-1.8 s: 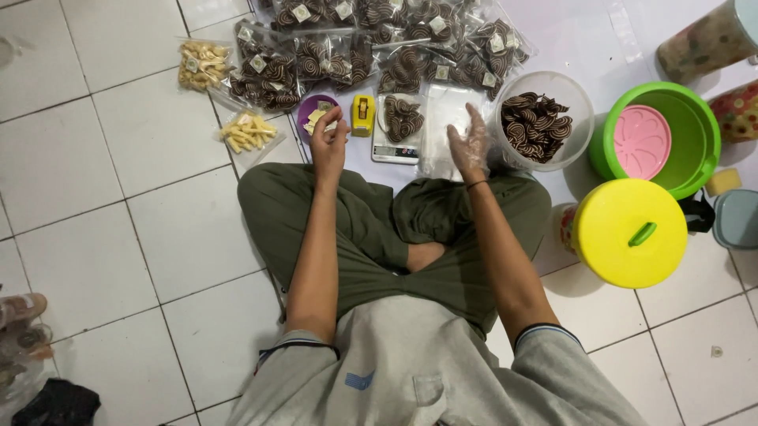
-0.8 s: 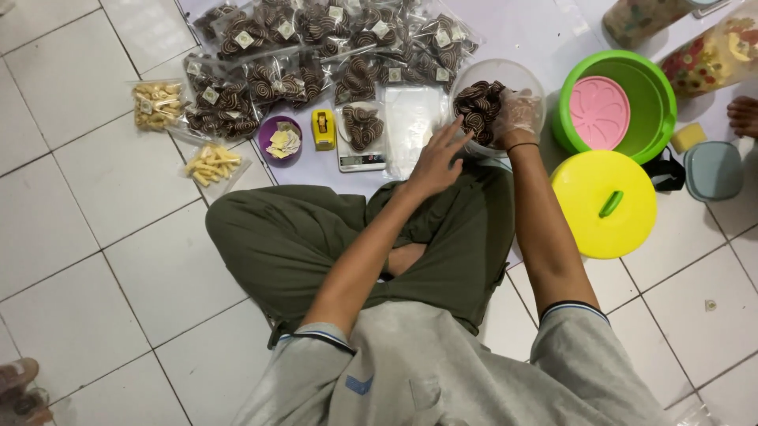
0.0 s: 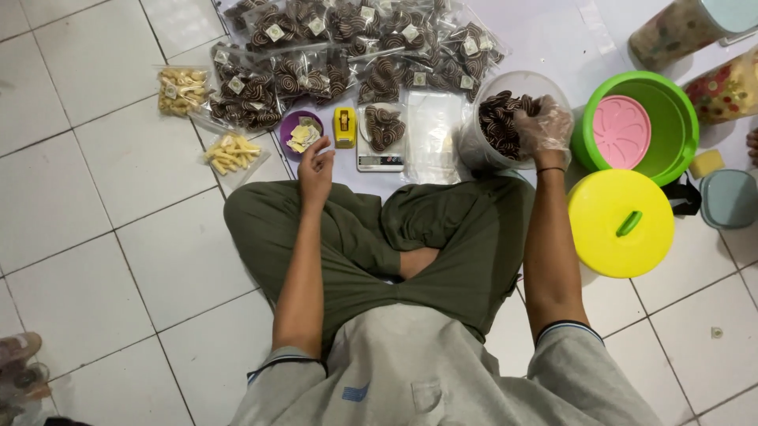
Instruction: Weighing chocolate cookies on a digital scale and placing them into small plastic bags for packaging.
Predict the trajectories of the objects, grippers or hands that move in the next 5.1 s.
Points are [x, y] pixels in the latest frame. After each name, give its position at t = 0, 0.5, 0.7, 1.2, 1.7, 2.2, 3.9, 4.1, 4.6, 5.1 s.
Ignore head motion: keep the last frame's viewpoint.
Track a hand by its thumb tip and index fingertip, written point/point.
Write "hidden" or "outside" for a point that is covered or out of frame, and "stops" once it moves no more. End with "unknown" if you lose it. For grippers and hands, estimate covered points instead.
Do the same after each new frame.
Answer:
handful of chocolate swirl cookies: [529, 108] [524, 96] [483, 88] [442, 98] [424, 122] [402, 123] stops
chocolate swirl cookie piece: hidden hidden hidden hidden hidden hidden hidden hidden [522, 103] [424, 100]
left hand: [331, 154]/[326, 137] [343, 153]/[339, 137] [359, 158]/[357, 143] [375, 163]/[371, 148] [376, 161]/[370, 146] [375, 166]/[369, 149] [472, 138]/[493, 122] [472, 140]/[493, 125] [376, 137]/[381, 122] [332, 145]/[334, 131]
right hand: [522, 111]/[532, 109] [525, 99]/[533, 97] [474, 90]/[482, 85] [447, 102]/[452, 102] [417, 122]/[427, 128] [415, 126]/[412, 119] [504, 122]/[501, 111] [503, 119]/[500, 113] [507, 101]/[510, 100] [421, 104]/[431, 110]

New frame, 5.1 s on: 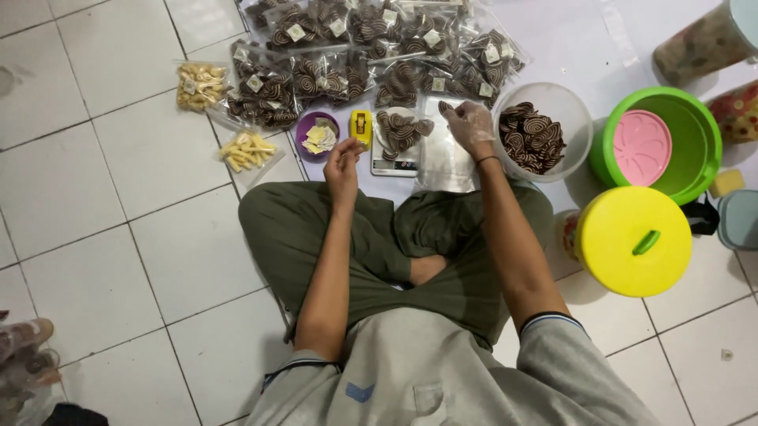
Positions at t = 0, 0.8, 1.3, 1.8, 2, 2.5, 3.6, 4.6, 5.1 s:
chocolate swirl cookie piece: [447, 108] [444, 113] [467, 117] hidden hidden hidden hidden hidden hidden
left hand: [352, 153]/[355, 138] [359, 156]/[364, 142] [344, 146]/[348, 133] [346, 152]/[350, 137] [353, 155]/[357, 140] [344, 159]/[349, 145] [340, 150]/[344, 136] [325, 127]/[327, 116] [319, 127]/[319, 116]
right hand: [444, 112]/[453, 118] [437, 112]/[435, 109] [474, 117]/[471, 105] [518, 116]/[523, 106] [463, 112]/[468, 107] [455, 109]/[453, 98] [421, 139]/[427, 132] [407, 120]/[409, 123] [423, 116]/[421, 118]

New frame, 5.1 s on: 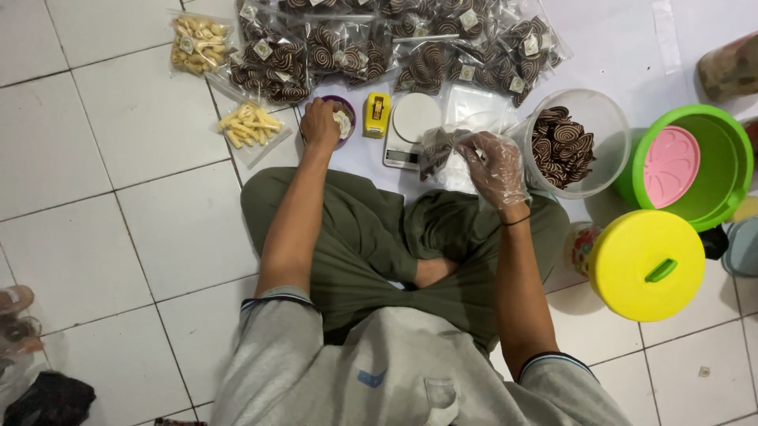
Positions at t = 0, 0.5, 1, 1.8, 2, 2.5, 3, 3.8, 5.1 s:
clear plastic bag of chocolate swirl cookies: [439, 150] [437, 152] [440, 154] [464, 171] [476, 147] [499, 157] [465, 173] [447, 183] [433, 188]
small paper label: hidden hidden [337, 118] [478, 125] [477, 112] [469, 94] [437, 147] [446, 165] [445, 190]
left hand: [334, 123]/[336, 111] [327, 118]/[329, 115] [336, 122]/[329, 120] [477, 127]/[474, 121] [479, 114]/[475, 107] [464, 98]/[462, 93] [436, 154]/[454, 113] [444, 168]/[438, 152] [450, 174]/[435, 168]
right hand: [459, 147]/[457, 149] [456, 148]/[455, 149] [459, 148]/[456, 150] [525, 134]/[523, 135] [550, 140]/[578, 103] [532, 144]/[496, 126] [512, 150]/[481, 136] [495, 163]/[450, 145] [478, 155]/[443, 149]

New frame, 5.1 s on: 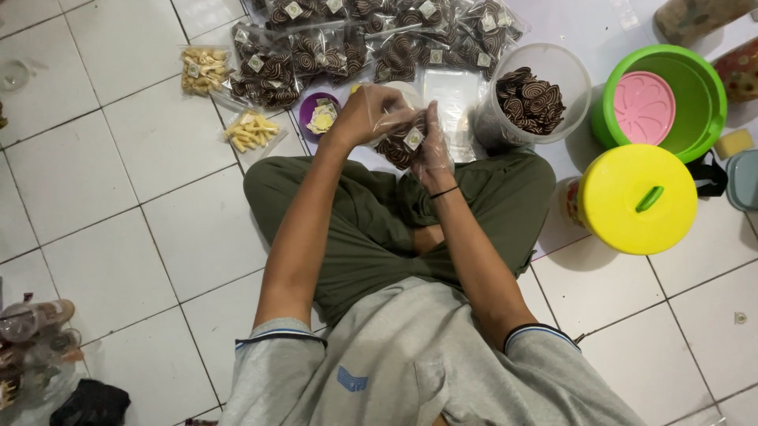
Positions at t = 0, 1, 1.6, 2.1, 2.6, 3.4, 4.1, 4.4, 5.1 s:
clear plastic bag of chocolate swirl cookies: [402, 137] [405, 118] [397, 111] [403, 135] [401, 132] [399, 142] stops
small paper label: [413, 138] [422, 128] [399, 130] hidden hidden hidden hidden hidden hidden
left hand: [412, 118]/[400, 119] [387, 78]/[387, 79] [379, 88]/[386, 82] [386, 102]/[387, 98] [379, 95]/[381, 98] [394, 109]/[393, 111] [381, 104]/[391, 105] [387, 108]/[392, 106] [391, 117]/[392, 112]
right hand: [433, 98]/[408, 106] [441, 96]/[427, 99] [443, 94]/[435, 86] [428, 94]/[432, 95] [441, 95]/[441, 96] [406, 104]/[403, 106] [414, 107]/[417, 105] [405, 112]/[409, 112] [392, 108]/[401, 113]

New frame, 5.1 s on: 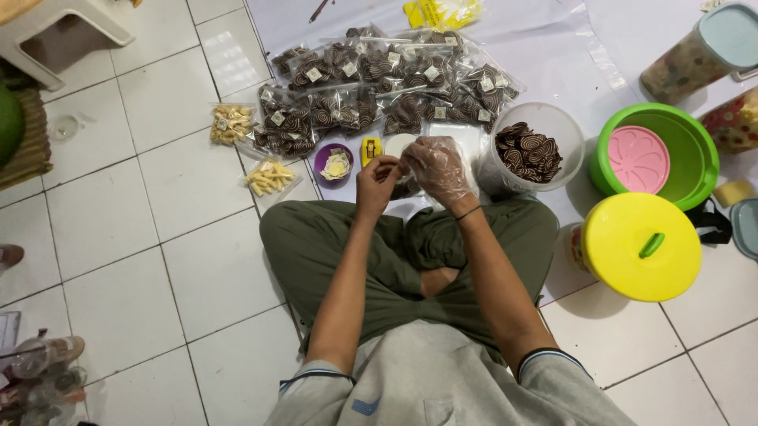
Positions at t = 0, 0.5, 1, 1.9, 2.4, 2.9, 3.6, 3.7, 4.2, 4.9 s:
left hand: [400, 166]/[400, 162] [383, 155]/[387, 160] [377, 153]/[381, 152] [386, 155]/[395, 159] [387, 157]/[390, 164] [397, 158]/[396, 153] [398, 164]/[402, 160] [396, 163]/[400, 160] [399, 154]/[396, 153] [397, 155]/[400, 151]
right hand: [401, 157]/[408, 161] [412, 161]/[433, 113] [420, 152]/[414, 151] [434, 155]/[422, 150] [441, 154]/[430, 149] [438, 150]/[429, 143] [435, 151]/[428, 150] [438, 152]/[429, 152] [437, 155]/[427, 150] [440, 151]/[431, 142]

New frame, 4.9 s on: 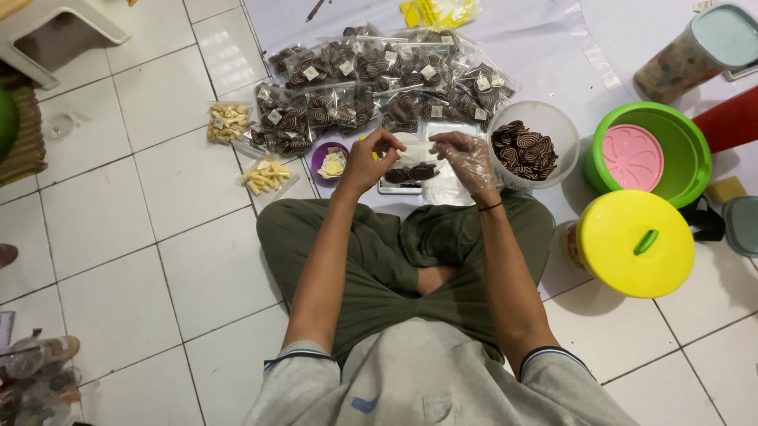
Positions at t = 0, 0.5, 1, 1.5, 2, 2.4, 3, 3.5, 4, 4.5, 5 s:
left hand: [396, 151]/[398, 147] [397, 152]/[397, 148] [402, 157]/[398, 154] [408, 156]/[407, 153] [408, 156]/[407, 151] [397, 158]/[399, 154] [390, 155]/[392, 150] [390, 158]/[394, 154] [395, 155]/[394, 157] [393, 160]/[394, 155] [393, 165]/[395, 163]
right hand: [438, 147]/[429, 139] [441, 151]/[428, 143] [428, 152]/[428, 145] [433, 153]/[427, 152] [435, 155]/[426, 149] [437, 153]/[424, 146] [428, 152]/[423, 144] [431, 153]/[423, 149] [432, 155]/[428, 147] [436, 154]/[426, 149] [430, 159]/[427, 154]

